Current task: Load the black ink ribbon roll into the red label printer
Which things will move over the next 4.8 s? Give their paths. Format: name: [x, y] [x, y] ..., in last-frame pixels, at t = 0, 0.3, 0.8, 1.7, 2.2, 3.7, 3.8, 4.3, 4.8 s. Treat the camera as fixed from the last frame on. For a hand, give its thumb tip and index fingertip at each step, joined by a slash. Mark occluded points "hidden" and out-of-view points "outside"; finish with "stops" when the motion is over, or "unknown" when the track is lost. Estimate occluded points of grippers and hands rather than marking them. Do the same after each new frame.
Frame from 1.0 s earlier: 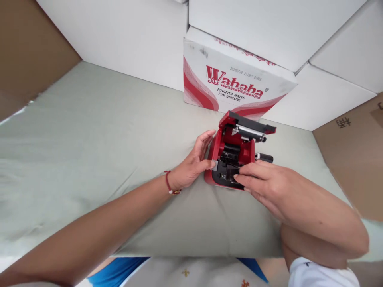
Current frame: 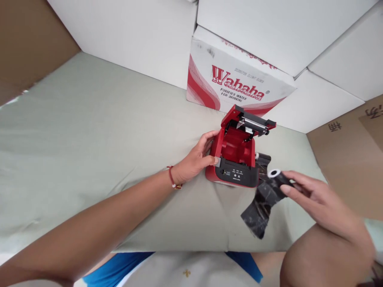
black ink ribbon roll: [276, 183] [247, 190] stops
black ink ribbon roll: [263, 159] [263, 159] [261, 159] [237, 148] [233, 149] stops
left hand: [221, 162]/[221, 133] [221, 161]/[222, 133] [221, 161]/[222, 134] [223, 185]/[230, 159] [229, 188]/[239, 180] [222, 181]/[236, 181] [222, 181]/[236, 181] [223, 179]/[238, 181] [225, 178]/[237, 180]
right hand: [277, 185]/[269, 179] [269, 165]/[265, 164] [252, 162]/[246, 154] [240, 148]/[234, 139] [244, 144]/[238, 138] [262, 161]/[244, 167] [261, 164]/[243, 168] [260, 162]/[246, 169] [260, 160]/[243, 166]

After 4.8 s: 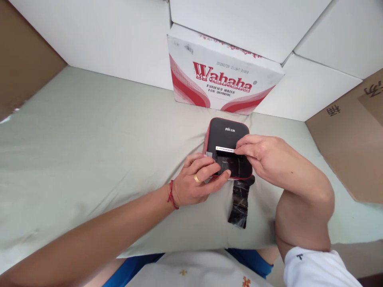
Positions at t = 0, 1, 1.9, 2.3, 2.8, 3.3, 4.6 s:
black ink ribbon roll: [245, 183] [245, 183] [257, 176] [254, 176] stops
black ink ribbon roll: [224, 145] [224, 145] [224, 145] [224, 145] [224, 145] [225, 144] [277, 177]
left hand: [217, 175]/[229, 176] [217, 175]/[229, 176] [215, 175]/[226, 175] [206, 155]/[202, 130] [209, 155]/[204, 126] [208, 151]/[206, 128] [209, 146]/[208, 137]
right hand: [251, 153]/[235, 161] [277, 158]/[269, 160] [256, 178]/[250, 173] [249, 177]/[245, 172] [254, 178]/[250, 169] [230, 145]/[227, 143] [272, 171]/[271, 168]

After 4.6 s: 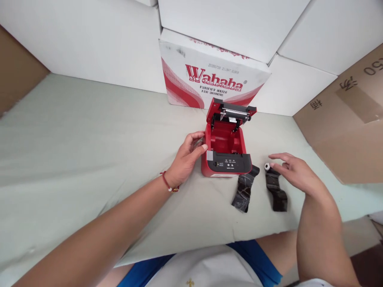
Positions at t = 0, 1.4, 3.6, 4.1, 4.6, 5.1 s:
black ink ribbon roll: [253, 171] [223, 139] hidden hidden [224, 143] [281, 135]
left hand: [207, 144]/[205, 135] [220, 175]/[225, 155] [209, 156]/[201, 125] [206, 158]/[200, 125] [209, 156]/[205, 134] [210, 156]/[205, 134]
right hand: [268, 163]/[266, 160] [223, 140]/[217, 136] unknown

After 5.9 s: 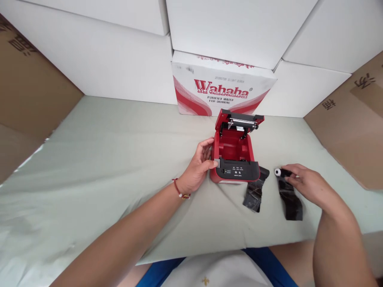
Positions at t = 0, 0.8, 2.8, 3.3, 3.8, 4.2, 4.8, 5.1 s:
black ink ribbon roll: [284, 173] [235, 148] hidden hidden hidden [230, 148] [230, 149] [261, 139]
left hand: [219, 163]/[214, 141] [217, 165]/[213, 145] [232, 193]/[243, 185] [217, 162]/[209, 137] [218, 164]/[208, 134] [219, 163]/[212, 141] [219, 161]/[215, 143] [219, 161]/[215, 144]
right hand: [283, 175]/[276, 170] [235, 149]/[231, 148] [248, 158]/[243, 169] unknown

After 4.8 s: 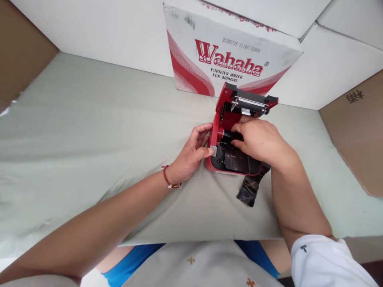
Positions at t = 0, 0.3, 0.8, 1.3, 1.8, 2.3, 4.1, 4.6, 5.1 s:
black ink ribbon roll: [259, 171] [259, 171] [264, 163] [274, 151] [232, 136] [232, 133] hidden hidden [234, 140]
black ink ribbon roll: [231, 136] [272, 128] [280, 166] [280, 166] [280, 166] [280, 166] hidden hidden hidden
left hand: [216, 149]/[213, 127] [216, 150]/[213, 128] [211, 143]/[210, 135] [210, 143]/[209, 135] [211, 142]/[209, 136] [210, 143]/[209, 136] [219, 173]/[238, 171] [209, 148]/[206, 128] unknown
right hand: [236, 139]/[232, 137] [272, 137]/[263, 125] [265, 151]/[260, 151] [274, 155]/[262, 156] [231, 137]/[227, 134] [232, 133]/[223, 130] [252, 145]/[239, 154] [259, 165]/[240, 178] [256, 166]/[241, 178]

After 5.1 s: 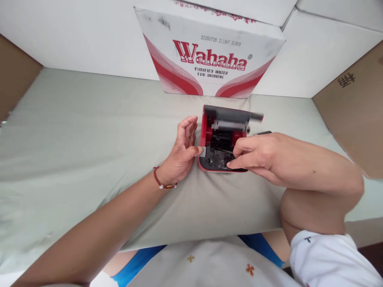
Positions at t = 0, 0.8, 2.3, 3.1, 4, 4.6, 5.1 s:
black ink ribbon roll: [222, 138] [225, 135] [246, 174] stops
black ink ribbon roll: hidden hidden [257, 136] [224, 133] [222, 131] [221, 135] [221, 135]
right hand: [245, 161]/[232, 175] [230, 139]/[224, 137] [258, 138]/[251, 134] [229, 137]/[220, 132] [225, 131]/[220, 127] [239, 103]/[231, 109] [244, 110]/[231, 105]

